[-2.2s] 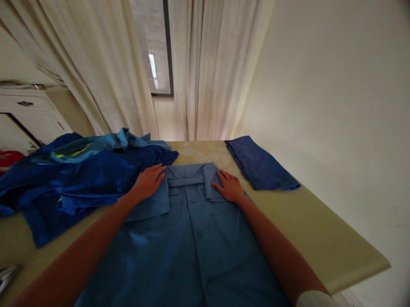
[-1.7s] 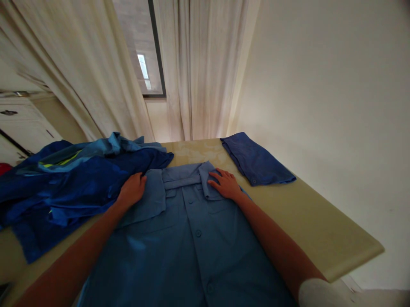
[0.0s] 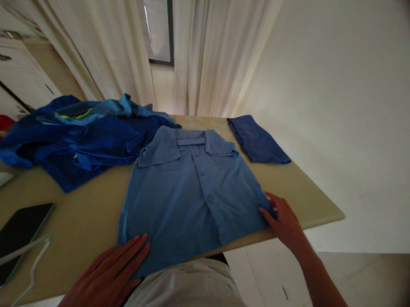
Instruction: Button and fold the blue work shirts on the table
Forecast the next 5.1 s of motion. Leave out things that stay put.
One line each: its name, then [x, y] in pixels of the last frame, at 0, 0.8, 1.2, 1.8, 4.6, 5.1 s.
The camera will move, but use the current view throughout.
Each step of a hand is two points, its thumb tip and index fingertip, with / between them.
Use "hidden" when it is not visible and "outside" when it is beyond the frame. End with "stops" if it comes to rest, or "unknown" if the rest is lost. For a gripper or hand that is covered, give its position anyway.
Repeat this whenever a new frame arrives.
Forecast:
light blue work shirt: [190, 194] [188, 193] [189, 192] [189, 191] [192, 184] [188, 165]
left hand: [133, 276]/[150, 249] [193, 225]/[194, 223] [195, 231]/[201, 219] [200, 233]/[204, 234] [120, 177]/[121, 175] [135, 176]/[127, 178]
right hand: [262, 208]/[264, 195] [239, 216]/[238, 219] [245, 227]/[235, 213] [233, 227]/[230, 220] [276, 161]/[272, 162] [242, 165]/[248, 162]

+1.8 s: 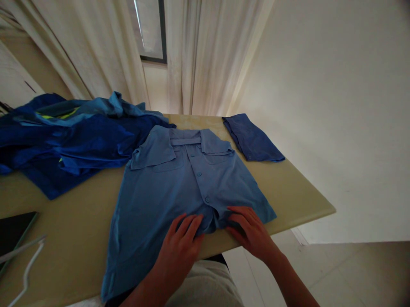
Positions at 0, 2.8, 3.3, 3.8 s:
light blue work shirt: [184, 192] [188, 185] [183, 165] [185, 207]
left hand: [197, 234]/[202, 235] [110, 181]/[111, 179] [128, 179]/[119, 181] unknown
right hand: [231, 226]/[227, 219] [271, 159]/[266, 160] [238, 163]/[243, 160] [250, 182]/[248, 176]

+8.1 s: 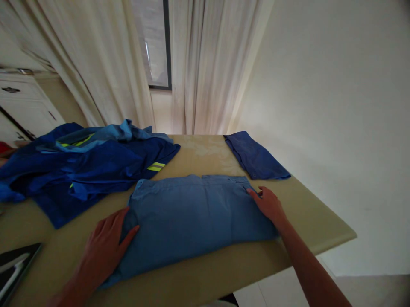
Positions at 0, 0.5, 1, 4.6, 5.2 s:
light blue work shirt: [191, 218] [194, 217] [220, 210] [255, 160] [255, 160]
dark blue shirt with reflective stripes: [115, 165] [115, 165] [115, 165] [190, 204] [189, 203]
left hand: [137, 225]/[128, 208] [157, 194]/[157, 198] [183, 197]/[180, 194] [186, 241]/[190, 227] [187, 241]/[190, 227]
right hand: [249, 189]/[257, 187] [237, 185]/[236, 190] [262, 178]/[259, 170] unknown

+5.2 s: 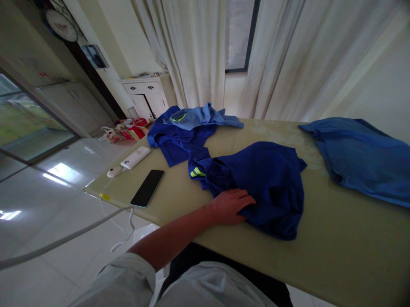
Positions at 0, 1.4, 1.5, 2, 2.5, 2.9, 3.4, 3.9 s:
dark blue shirt with reflective stripes: [258, 183] [254, 183] [251, 185] [255, 80] [241, 210] [239, 193] [246, 188] [260, 197]
left hand: [249, 214]/[254, 205] [235, 204]/[237, 198] [225, 181]/[226, 182] outside [216, 147]/[215, 148] [224, 136]/[223, 137] [230, 174]/[233, 164] [229, 184]/[230, 185]

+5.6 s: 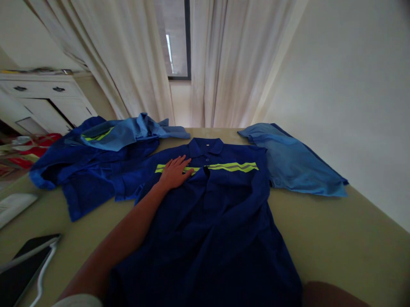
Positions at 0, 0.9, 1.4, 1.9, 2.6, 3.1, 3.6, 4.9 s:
left hand: [192, 169]/[190, 159] [192, 170]/[190, 160] [192, 169]/[190, 159] [190, 168]/[189, 160] [188, 166]/[188, 161] [186, 167]/[188, 161] [186, 167]/[188, 161] [209, 220]/[206, 209]

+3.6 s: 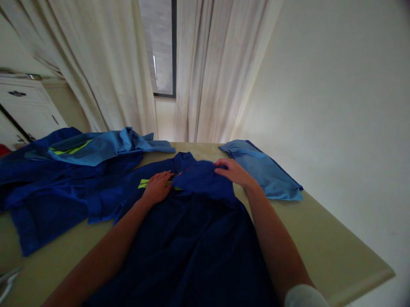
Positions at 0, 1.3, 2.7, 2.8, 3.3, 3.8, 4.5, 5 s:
dark blue shirt with reflective stripes: [189, 226] [192, 226] [200, 239] [200, 238] [193, 228] [194, 223] stops
left hand: [172, 181]/[174, 175] [196, 233]/[192, 222] [195, 223]/[196, 218] [195, 195]/[197, 194] [189, 181]/[188, 171] [188, 179]/[190, 179] [191, 187]/[191, 189] [190, 186]/[193, 186]
right hand: [221, 170]/[217, 169] [201, 173]/[203, 167] [338, 279]/[321, 259] [277, 239]/[269, 227] [193, 194]/[194, 186] [194, 189]/[193, 183] [193, 192]/[193, 191] [194, 190]/[192, 192]

